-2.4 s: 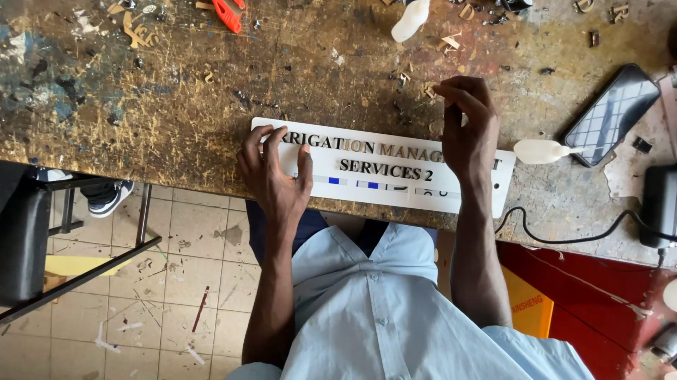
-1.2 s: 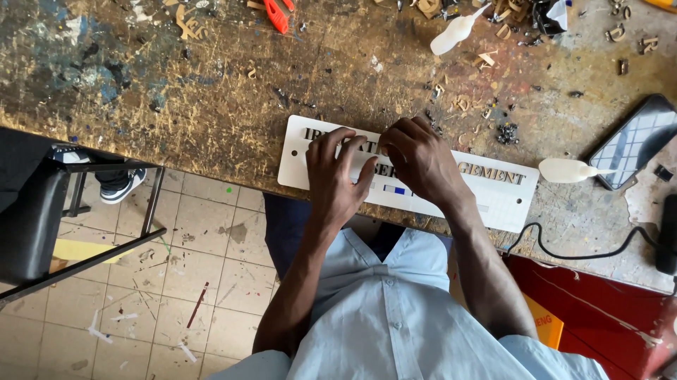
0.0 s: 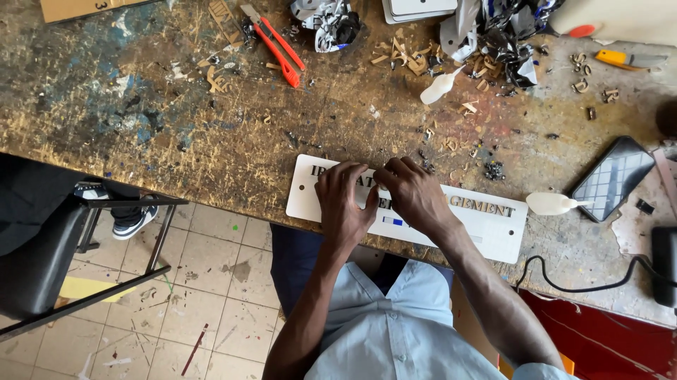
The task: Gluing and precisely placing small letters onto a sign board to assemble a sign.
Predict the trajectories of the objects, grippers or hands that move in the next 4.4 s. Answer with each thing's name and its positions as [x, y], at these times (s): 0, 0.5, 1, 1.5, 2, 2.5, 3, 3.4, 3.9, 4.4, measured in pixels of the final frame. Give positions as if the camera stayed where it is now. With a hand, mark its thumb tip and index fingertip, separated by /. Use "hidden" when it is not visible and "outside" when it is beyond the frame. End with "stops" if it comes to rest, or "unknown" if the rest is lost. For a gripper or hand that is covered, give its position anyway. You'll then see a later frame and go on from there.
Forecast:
left hand: [377, 191]/[368, 168] [376, 192]/[369, 168] [369, 193]/[368, 168] [366, 189]/[365, 166] [363, 190]/[365, 167] [362, 189]/[367, 169] [361, 189]/[367, 170] [362, 189]/[369, 171] [373, 190]/[372, 177] [373, 190]/[372, 179]
right hand: [395, 176]/[380, 185] [385, 178]/[381, 186] [385, 179]/[380, 183] [388, 176]/[379, 177] [394, 180]/[390, 184] [467, 145]/[458, 147] [458, 151]/[467, 154] [445, 166]/[439, 164] [395, 180]/[391, 184] [389, 184]/[392, 189]

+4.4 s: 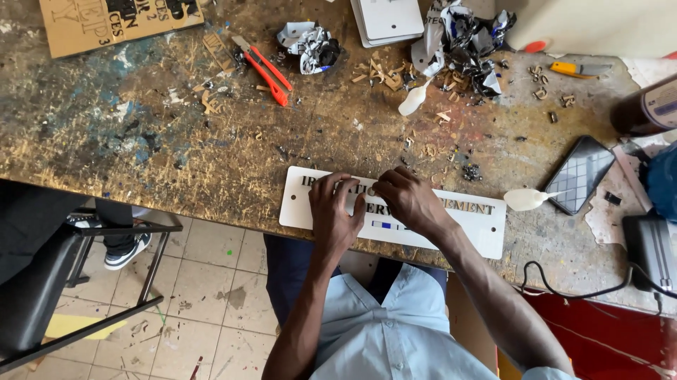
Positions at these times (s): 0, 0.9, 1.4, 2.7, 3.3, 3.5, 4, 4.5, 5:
brown paper letter backing O: [369, 191] [372, 191] [370, 194] [439, 161] hidden hidden hidden hidden hidden
left hand: [360, 196]/[358, 185] [359, 196]/[357, 185] [359, 195]/[357, 185] [378, 198]/[381, 186] [387, 200]/[387, 186] stops
right hand: [374, 190]/[378, 195] [381, 190]/[378, 186] [380, 190]/[376, 189] [448, 162]/[440, 157] [400, 189]/[396, 195] [401, 189]/[397, 195] [402, 189]/[394, 197] [404, 188]/[395, 198] [407, 189]/[394, 194]

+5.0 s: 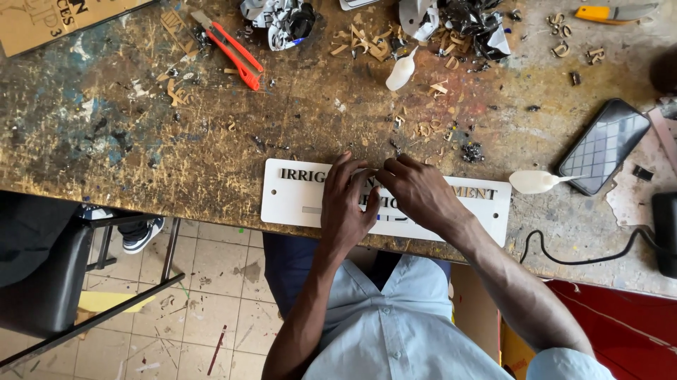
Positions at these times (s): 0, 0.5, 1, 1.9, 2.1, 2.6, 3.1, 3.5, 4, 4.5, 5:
brown paper letter backing M: [377, 176] [383, 180] [421, 159] [429, 139] [438, 126] hidden hidden hidden hidden hidden hidden
right hand: [398, 176]/[383, 183] [397, 178]/[389, 186] [423, 164]/[421, 157] [432, 145]/[425, 140] [440, 137]/[436, 118] [408, 183]/[402, 184] stops

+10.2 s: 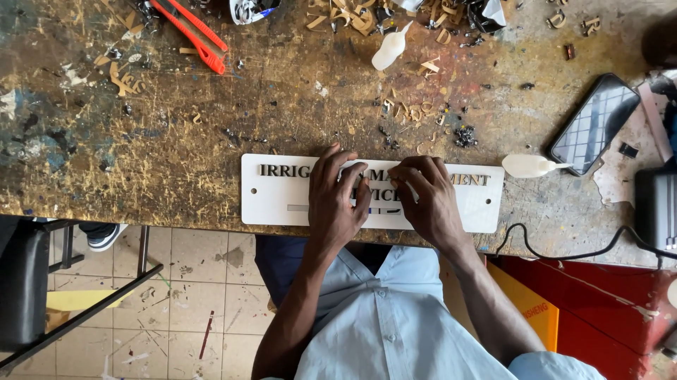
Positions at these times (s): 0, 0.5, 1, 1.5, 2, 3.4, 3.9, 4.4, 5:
brown paper letter backing A: [391, 175] [406, 175] [431, 122] hidden hidden hidden hidden hidden hidden
right hand: [395, 179]/[391, 176] [405, 175]/[401, 175] [433, 122]/[436, 119] [421, 160]/[414, 159] [420, 171]/[401, 177] [419, 173]/[400, 177] [412, 178]/[405, 180] [421, 175]/[400, 179] [423, 171]/[399, 174]

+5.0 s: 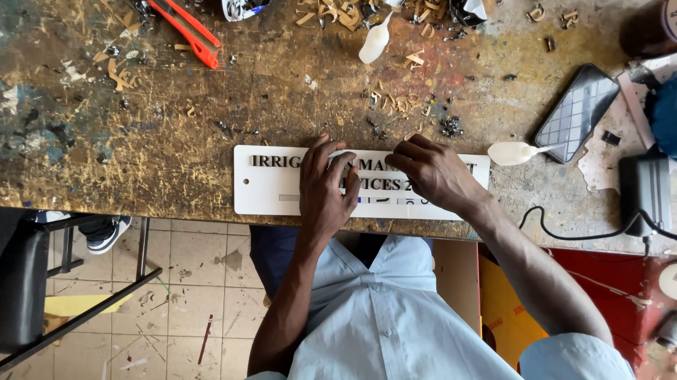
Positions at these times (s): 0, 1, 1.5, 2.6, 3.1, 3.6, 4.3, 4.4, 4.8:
brown paper letter backing N: [386, 163] [386, 161] [420, 130] hidden hidden hidden hidden hidden hidden
right hand: [410, 160]/[387, 164] [404, 156]/[387, 159] [421, 128]/[422, 126] [409, 162]/[404, 163] [411, 164]/[405, 166] stops

